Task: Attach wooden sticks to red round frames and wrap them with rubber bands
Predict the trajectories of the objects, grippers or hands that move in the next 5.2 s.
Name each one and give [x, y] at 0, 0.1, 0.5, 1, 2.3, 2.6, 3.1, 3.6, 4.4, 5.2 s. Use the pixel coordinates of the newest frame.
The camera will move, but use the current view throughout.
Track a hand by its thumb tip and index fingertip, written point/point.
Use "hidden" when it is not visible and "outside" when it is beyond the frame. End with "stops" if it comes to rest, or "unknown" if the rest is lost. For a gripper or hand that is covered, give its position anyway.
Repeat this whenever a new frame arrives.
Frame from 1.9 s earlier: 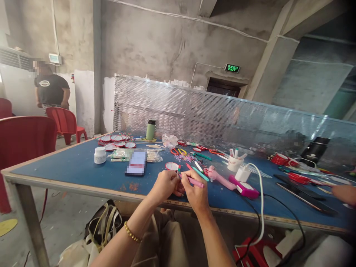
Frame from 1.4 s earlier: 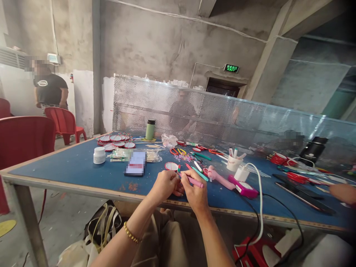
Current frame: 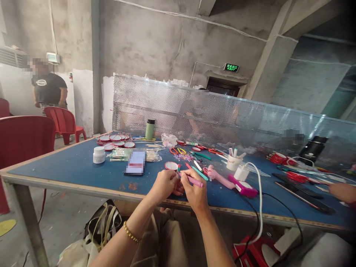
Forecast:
pink marker pen: [192, 180] [193, 181] [193, 181] [193, 180] [197, 181] [201, 179] stops
right hand: [183, 172]/[181, 177] [183, 173]/[181, 178] [184, 172]/[181, 177] [183, 172]/[181, 177] [187, 171]/[184, 174] [190, 170]/[186, 171] [193, 168]/[189, 169] [193, 169]/[188, 170] [193, 169]/[197, 161] [194, 167]/[197, 160]

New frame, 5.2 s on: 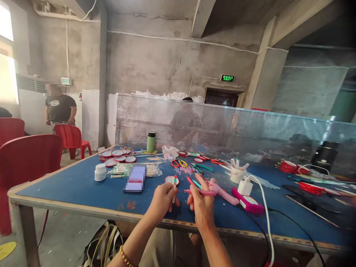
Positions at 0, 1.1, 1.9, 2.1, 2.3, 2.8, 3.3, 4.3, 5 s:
pink marker pen: [200, 193] [200, 193] [203, 184] [205, 185] [205, 187] [197, 194] [201, 198] [197, 199] [197, 199]
left hand: [178, 187]/[178, 194] [177, 192]/[179, 194] [178, 192]/[178, 197] [178, 194]/[177, 199] [178, 193]/[177, 200] [180, 193]/[178, 199] [179, 196]/[181, 198] [181, 193]/[179, 201] [180, 194]/[179, 203]
right hand: [191, 182]/[196, 174] [191, 183]/[192, 175] [195, 178]/[194, 177] [196, 180]/[196, 182] [197, 179]/[195, 187] [185, 186]/[184, 187] [189, 187]/[185, 188] [186, 188]/[183, 189] [186, 188]/[185, 193]

